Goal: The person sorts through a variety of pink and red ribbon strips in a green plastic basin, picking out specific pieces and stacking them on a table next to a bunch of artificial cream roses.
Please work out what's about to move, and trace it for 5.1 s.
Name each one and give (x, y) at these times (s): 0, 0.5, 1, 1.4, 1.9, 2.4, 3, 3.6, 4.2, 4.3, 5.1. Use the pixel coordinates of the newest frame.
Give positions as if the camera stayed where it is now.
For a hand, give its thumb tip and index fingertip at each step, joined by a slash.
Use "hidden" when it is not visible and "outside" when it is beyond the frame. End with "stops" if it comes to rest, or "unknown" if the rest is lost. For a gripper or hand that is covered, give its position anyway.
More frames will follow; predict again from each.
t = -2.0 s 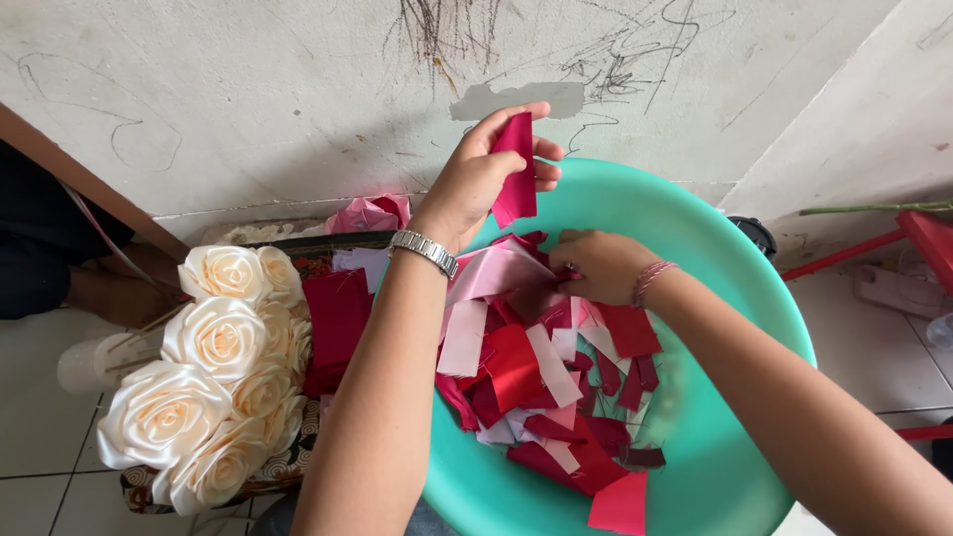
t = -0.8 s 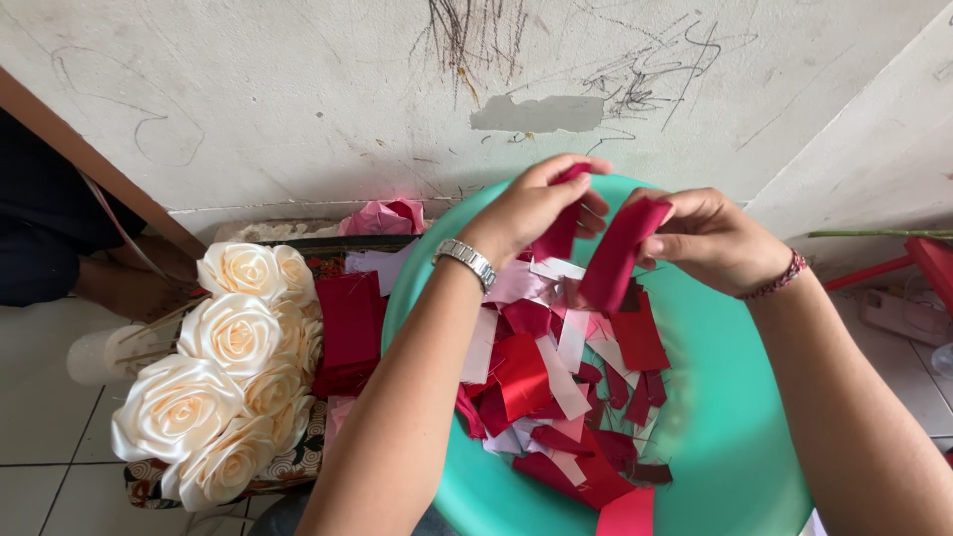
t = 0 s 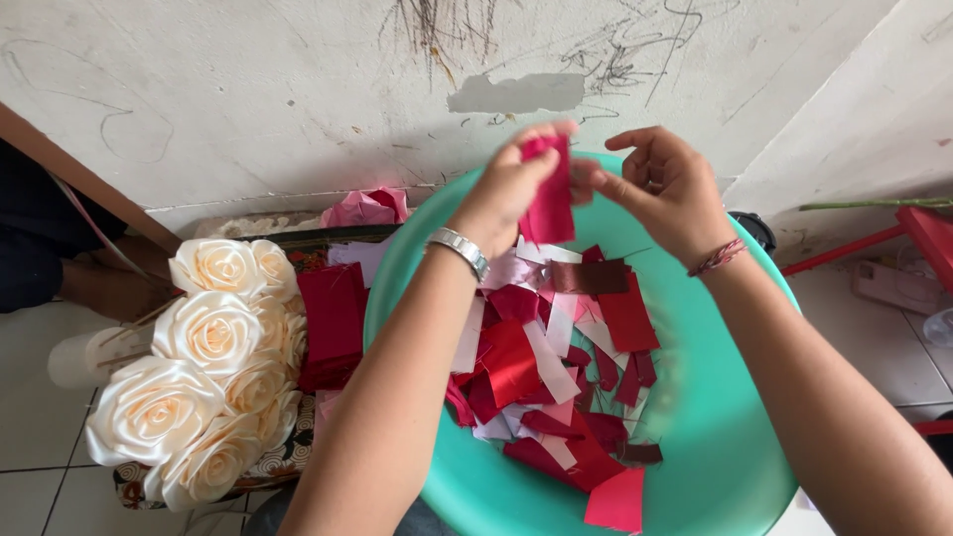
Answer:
stack of crimson ribbon strips: (546, 189) (496, 157) (507, 152) (505, 151) (501, 150) (505, 154) (508, 150) (530, 174) (557, 248) (565, 245) (480, 152)
left hand: (551, 147)/(558, 125) (492, 106)/(480, 89) (482, 101)/(488, 79) (482, 103)/(484, 75) (481, 103)/(478, 73) (487, 105)/(482, 75) (490, 101)/(485, 71) (536, 128)/(555, 104) (601, 181)/(619, 182) (599, 172)/(619, 179) (475, 129)/(458, 106)
right hand: (596, 180)/(614, 152) (604, 346)/(606, 314) (568, 292)/(538, 283) (529, 417)/(481, 350) (619, 265)/(564, 270) (529, 432)/(503, 389) (564, 419)/(493, 340) (568, 285)/(553, 287) (581, 225)/(581, 192) (584, 218)/(587, 176) (591, 368)/(634, 342)

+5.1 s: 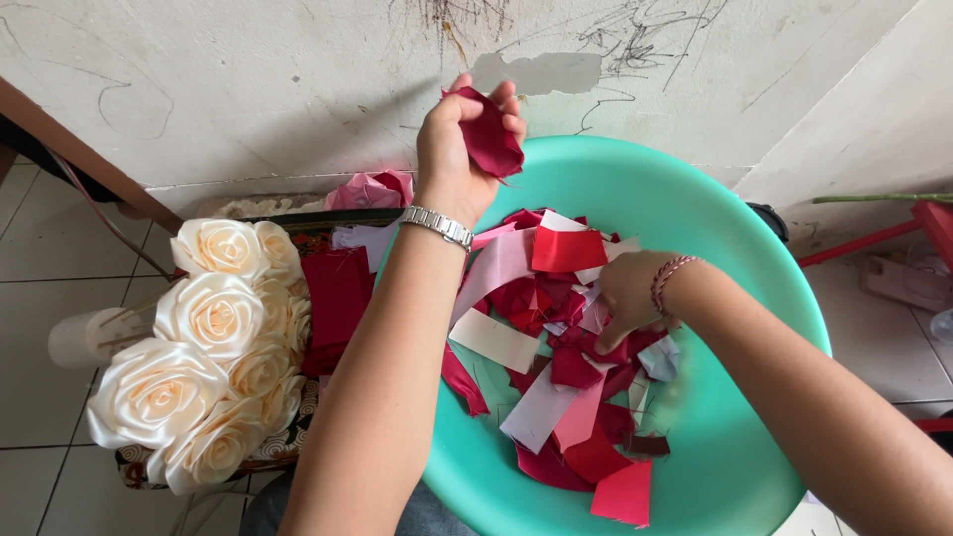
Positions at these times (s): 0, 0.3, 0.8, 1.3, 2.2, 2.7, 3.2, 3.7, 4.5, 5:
stack of crimson ribbon strips: (487, 134) (494, 122) (501, 121) (500, 123) (506, 123) (521, 124) (570, 119) (724, 135) (368, 254) (362, 289)
left hand: (482, 109)/(465, 84) (489, 100)/(468, 61) (507, 100)/(506, 56) (505, 102)/(503, 57) (511, 102)/(509, 52) (528, 106)/(529, 55) (585, 96)/(585, 81) (731, 127)/(761, 41) (487, 429)/(345, 318) (457, 525)/(462, 440)
right hand: (595, 357)/(640, 332) (545, 300)/(569, 268) (566, 310)/(558, 307) (611, 216)/(670, 227) (570, 364)/(513, 271) (590, 332)/(580, 326) (603, 290)/(595, 262) (843, 150)/(735, 117) (394, 199)/(379, 193) (360, 279)/(364, 258)

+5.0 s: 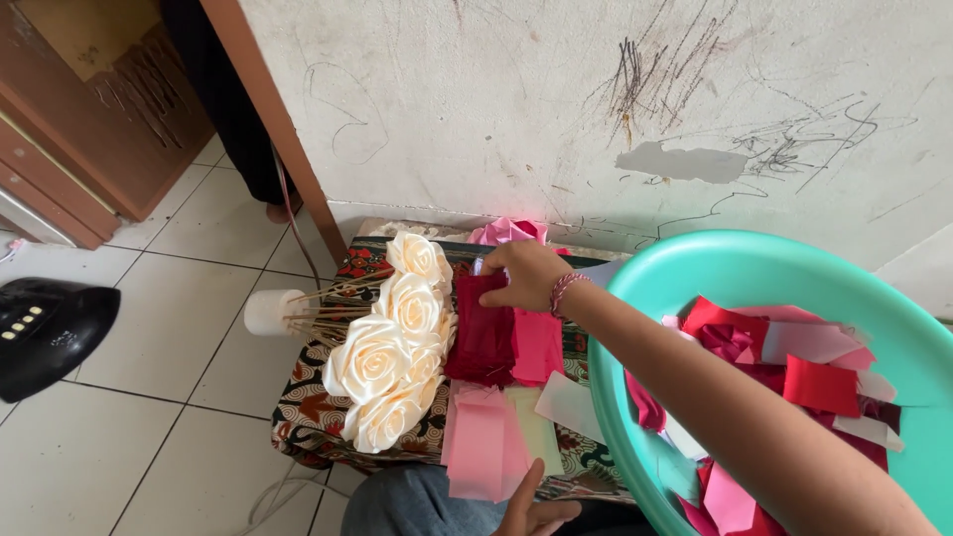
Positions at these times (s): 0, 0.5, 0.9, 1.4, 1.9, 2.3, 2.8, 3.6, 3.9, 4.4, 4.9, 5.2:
bunch of folded crimson ribbon petals: hidden hidden hidden hidden (813, 344) (782, 293) (723, 248) (782, 274) (800, 296) (797, 305) (813, 306) (800, 289)
green plastic basin: (797, 409) (797, 409) (827, 447) (840, 462) (852, 443) stops
left hand: outside/(537, 470) outside (605, 493)/(621, 525) (598, 473)/(615, 509) (733, 380)/(736, 381) (806, 241)/(781, 256) (768, 224)/(696, 207) (794, 270)/(790, 255) (817, 283)/(813, 259) (799, 264)/(810, 272) (795, 301)/(811, 276) (788, 300)/(818, 260)
right hand: (481, 301)/(485, 286) (600, 307)/(597, 268) (764, 440)/(742, 399) (723, 390)/(699, 334) (805, 352)/(787, 328) (762, 323)/(787, 262) (734, 349)/(755, 340) (759, 384)/(763, 369) (817, 308)/(816, 306) (853, 281)/(850, 283) (835, 311)/(838, 277) (840, 321)/(875, 307)

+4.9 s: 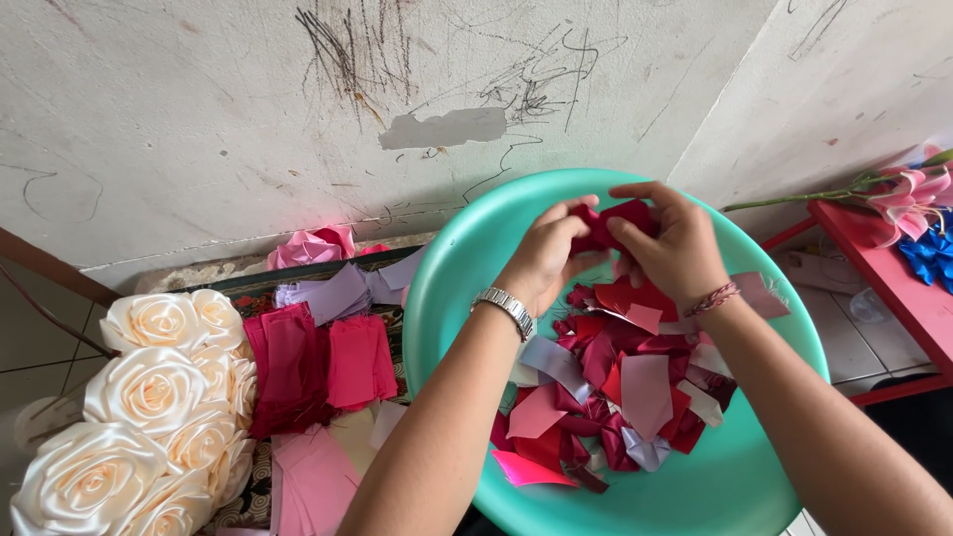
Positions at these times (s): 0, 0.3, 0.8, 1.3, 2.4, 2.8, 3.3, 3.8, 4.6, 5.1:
bunch of folded crimson ribbon petals: (599, 228) (584, 215) (580, 220) (535, 197) (542, 205) (548, 213) (567, 223) (535, 203) (547, 210) (556, 226)
left hand: (584, 228)/(596, 199) (576, 230)/(593, 184) (589, 202)/(594, 191) (531, 161)/(522, 162) (519, 164)/(531, 164) (536, 169)/(542, 174) (590, 195)/(574, 184) (535, 155)/(531, 155) (528, 158)/(545, 162) (546, 172)/(555, 181)
right hand: (611, 229)/(608, 196) (625, 234)/(648, 213) (658, 174)/(620, 165) (577, 413)/(525, 348) (572, 326)/(579, 321) (633, 212)/(634, 213) (591, 249)/(588, 216) (582, 361)/(565, 342) (567, 375)/(571, 339) (596, 292)/(590, 271)

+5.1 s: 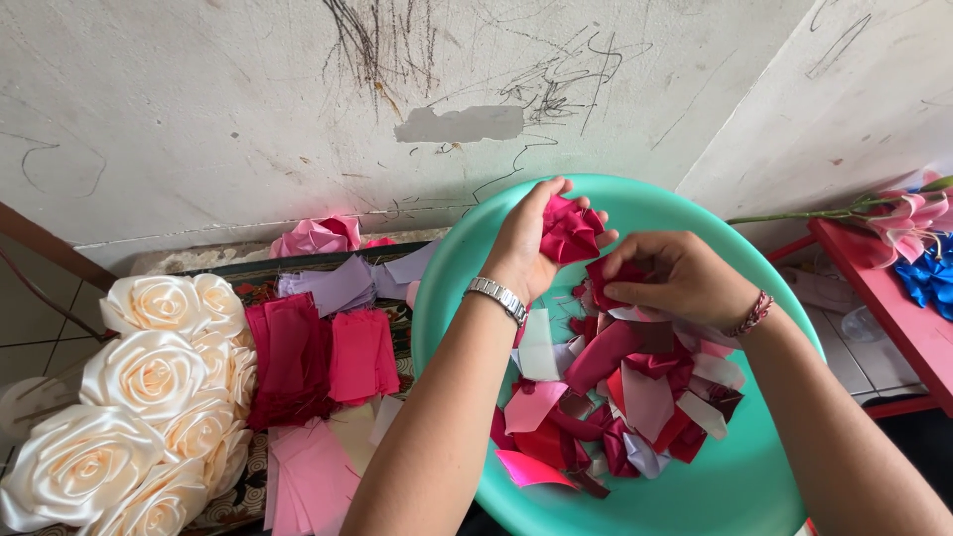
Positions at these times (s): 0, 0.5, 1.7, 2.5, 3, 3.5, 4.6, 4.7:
bunch of folded crimson ribbon petals: (570, 229) (607, 267) (535, 199) (542, 206) (546, 211) (547, 213) (601, 261) (599, 257)
left hand: (565, 175)/(572, 184) (596, 195)/(637, 225) (561, 158)/(549, 164) (575, 194)/(563, 171) (584, 203)/(572, 186) (585, 203)/(575, 186) (627, 183)/(647, 239) (648, 231)/(634, 235)
right hand: (607, 297)/(603, 275) (588, 277)/(598, 253) (606, 319)/(607, 268) (634, 417)/(583, 301) (633, 267)/(600, 215) (641, 404)/(616, 356) (605, 244)/(624, 231) (611, 246)/(630, 211)

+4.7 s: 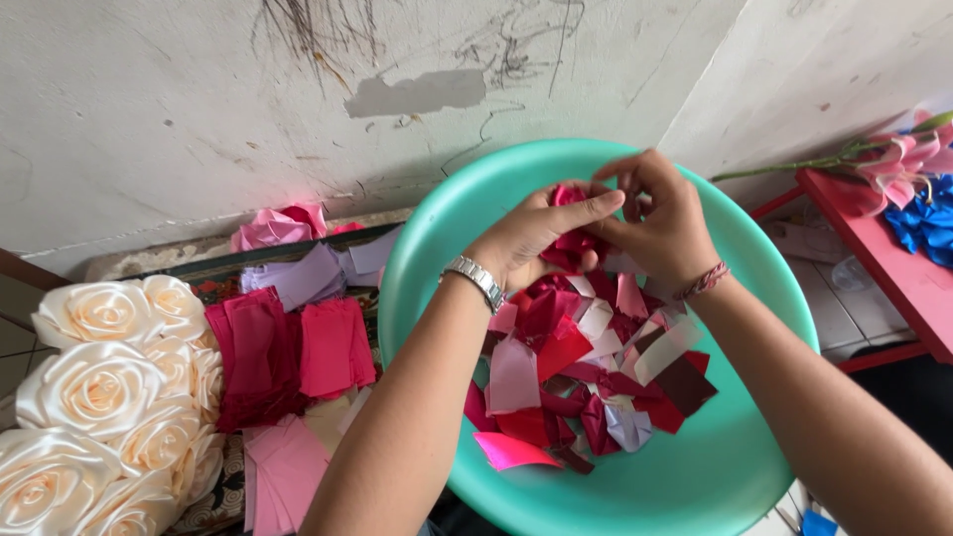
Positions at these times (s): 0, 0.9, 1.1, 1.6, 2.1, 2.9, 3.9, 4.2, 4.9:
bunch of folded crimson ribbon petals: (572, 228) (531, 191) (568, 224) (507, 176) (523, 182) (522, 182) (529, 184) stops
left hand: (618, 197)/(607, 202) (559, 170)/(557, 163) (583, 148)/(613, 201) (516, 149)/(521, 129) (531, 165)/(543, 145) (532, 166)/(543, 147) (538, 169)/(550, 150) (537, 179)/(552, 157) (550, 179)/(558, 165)
right hand: (584, 214)/(602, 176) (571, 255)/(579, 254) (581, 217)/(601, 205) (574, 436)/(520, 368) (573, 292)/(538, 269) (634, 355)/(623, 296) (560, 277)/(554, 243) (575, 457)/(491, 380) (572, 321)/(556, 315)

